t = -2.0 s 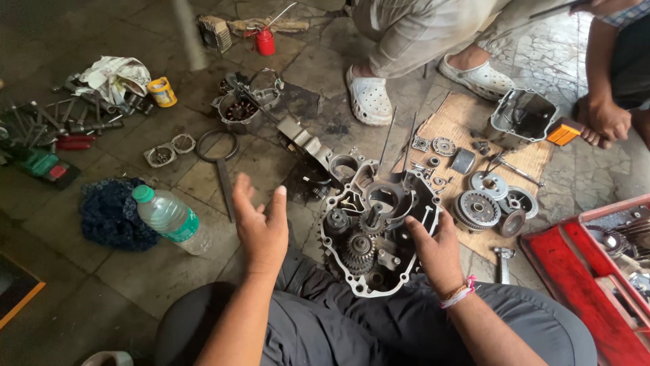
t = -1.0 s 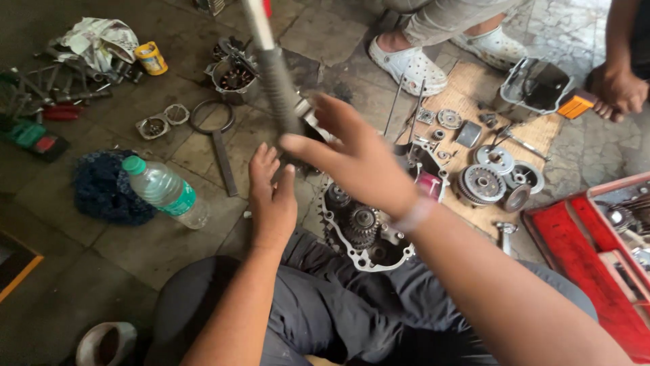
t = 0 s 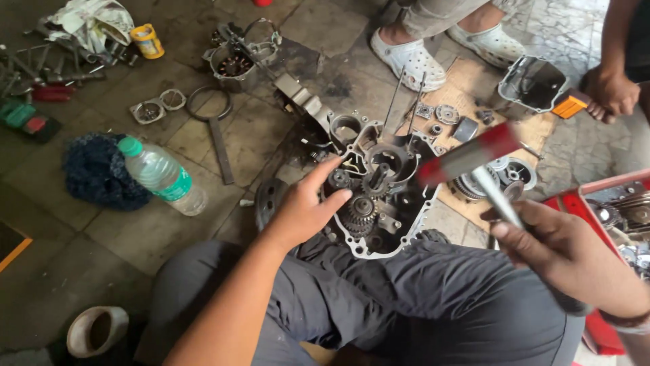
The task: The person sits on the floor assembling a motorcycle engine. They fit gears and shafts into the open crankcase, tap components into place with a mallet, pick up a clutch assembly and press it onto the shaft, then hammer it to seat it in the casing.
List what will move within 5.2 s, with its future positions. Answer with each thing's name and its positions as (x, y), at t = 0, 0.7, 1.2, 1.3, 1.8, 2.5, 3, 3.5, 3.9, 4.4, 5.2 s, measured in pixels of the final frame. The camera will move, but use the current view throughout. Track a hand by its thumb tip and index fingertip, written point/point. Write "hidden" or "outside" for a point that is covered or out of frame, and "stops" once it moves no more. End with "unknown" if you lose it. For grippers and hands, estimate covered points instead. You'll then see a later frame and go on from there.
red-faced mallet with steel handle: (500, 203) (411, 197) (430, 204) (450, 199) (454, 200) (449, 200) (388, 173) (384, 184) (411, 184) (372, 216) (460, 198)
left hand: (345, 194)/(339, 158) (344, 188)/(339, 158) (347, 196)/(333, 156) (362, 216)/(344, 168) (378, 225)/(355, 188) (379, 221)/(345, 193) (349, 190)/(332, 165) (347, 191)/(331, 164) (345, 189)/(334, 160) (342, 197)/(332, 170) (355, 207)/(336, 170)
right hand: (496, 231)/(486, 217) (429, 230)/(411, 180) (448, 238)/(435, 193) (463, 236)/(455, 192) (463, 232)/(459, 195) (463, 234)/(456, 193) (405, 210)/(395, 164) (407, 214)/(388, 170) (423, 215)/(424, 190) (413, 239)/(376, 201) (480, 236)/(474, 202)

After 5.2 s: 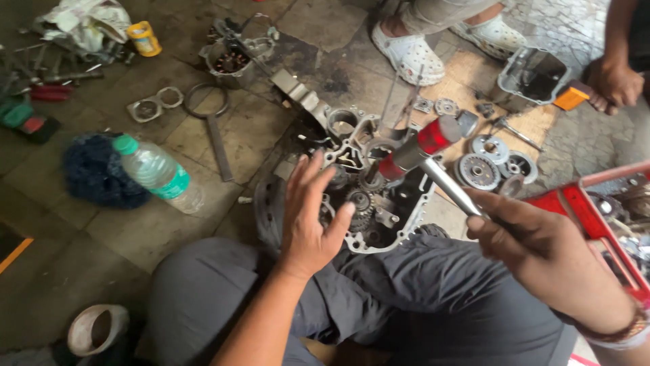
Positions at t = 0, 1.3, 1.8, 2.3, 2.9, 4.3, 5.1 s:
red-faced mallet with steel handle: (456, 191) (495, 229) (492, 228) (493, 232) (491, 235) (415, 205) (403, 164)
open aluminium crankcase half: (378, 187) (389, 182) (392, 181) (387, 181) (389, 182) (386, 184) (377, 186)
left hand: (351, 202)/(331, 166) (385, 214)/(371, 184) (379, 228)/(367, 178) (368, 222)/(363, 161) (373, 217)/(363, 160) (372, 218)/(328, 151) (349, 184)/(335, 156)
right hand: (476, 229)/(470, 196) (485, 235)/(464, 221) (483, 237)/(460, 223) (482, 237)/(461, 225) (480, 237)/(459, 232) (440, 241)/(413, 192) (430, 204)/(419, 157)

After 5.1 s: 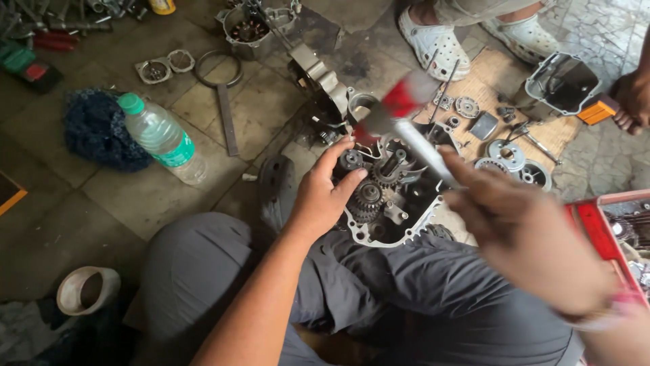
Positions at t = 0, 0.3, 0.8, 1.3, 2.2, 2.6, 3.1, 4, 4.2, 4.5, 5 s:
red-faced mallet with steel handle: (432, 158) (399, 169) (576, 217) (524, 250) stops
right hand: (449, 204)/(443, 153) (413, 205)/(409, 161) (575, 249)/(583, 237) (552, 305)/(559, 306) (409, 186)/(403, 138) (380, 168)/(410, 156) (385, 179)/(395, 158) (381, 174)/(395, 151) (388, 172)/(386, 157) (390, 173)/(387, 144) (383, 170)/(404, 153)

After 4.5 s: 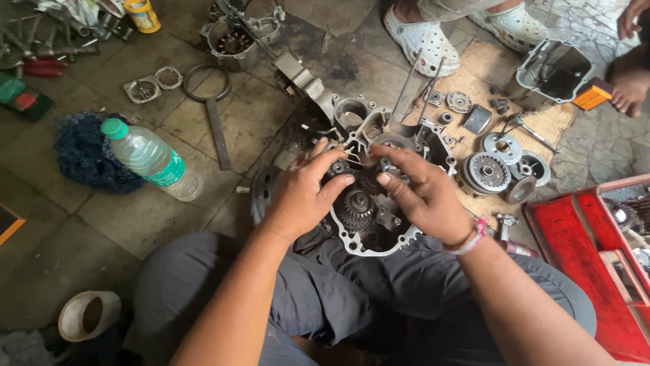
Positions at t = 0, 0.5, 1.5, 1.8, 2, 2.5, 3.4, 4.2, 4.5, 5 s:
left hand: (350, 178)/(343, 153) (350, 177)/(343, 152) (367, 209)/(361, 197) (370, 207)/(362, 195) (368, 207)/(360, 197) (369, 206)/(362, 195) (367, 209)/(360, 197) (367, 207)/(359, 197) (367, 207)/(361, 194) (351, 179)/(346, 156)
right hand: (377, 180)/(373, 152) (371, 177)/(391, 158) (371, 186)/(367, 167) (367, 184)/(365, 160) (369, 184)/(387, 156) (373, 180)/(378, 157) (373, 184)/(373, 159) (368, 184)/(385, 156) (368, 180)/(387, 161) (374, 182)/(373, 158)

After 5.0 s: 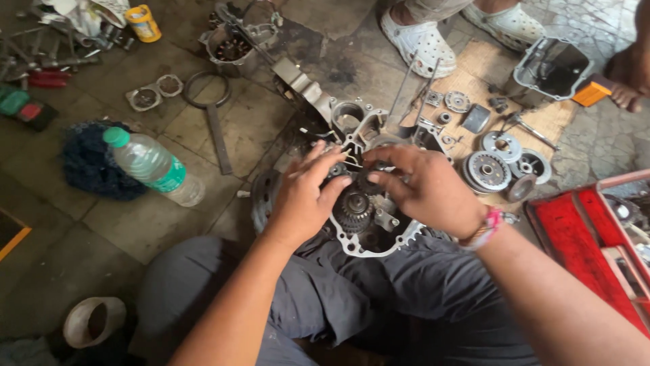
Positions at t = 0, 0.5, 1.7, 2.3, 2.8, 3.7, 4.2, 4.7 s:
left hand: (346, 180)/(341, 157) (347, 175)/(328, 154) (340, 185)/(339, 156) (339, 183)/(341, 156) (350, 176)/(338, 153) (347, 179)/(335, 151) (343, 182)/(343, 156) (343, 182)/(345, 156)

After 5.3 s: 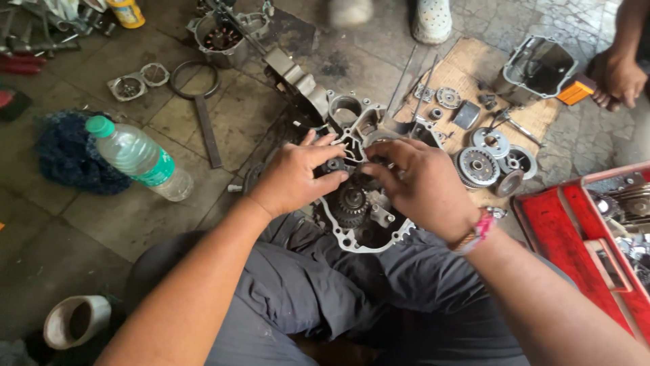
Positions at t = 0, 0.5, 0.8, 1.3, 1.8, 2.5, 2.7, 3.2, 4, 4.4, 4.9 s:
right hand: (362, 172)/(370, 153) (364, 172)/(380, 158) (364, 172)/(369, 155) (365, 171)/(371, 150) (362, 179)/(382, 156) (364, 175)/(382, 157) (370, 181)/(369, 157) (364, 175)/(380, 157) (373, 178)/(367, 159) (363, 180)/(379, 157) (374, 180)/(374, 149)

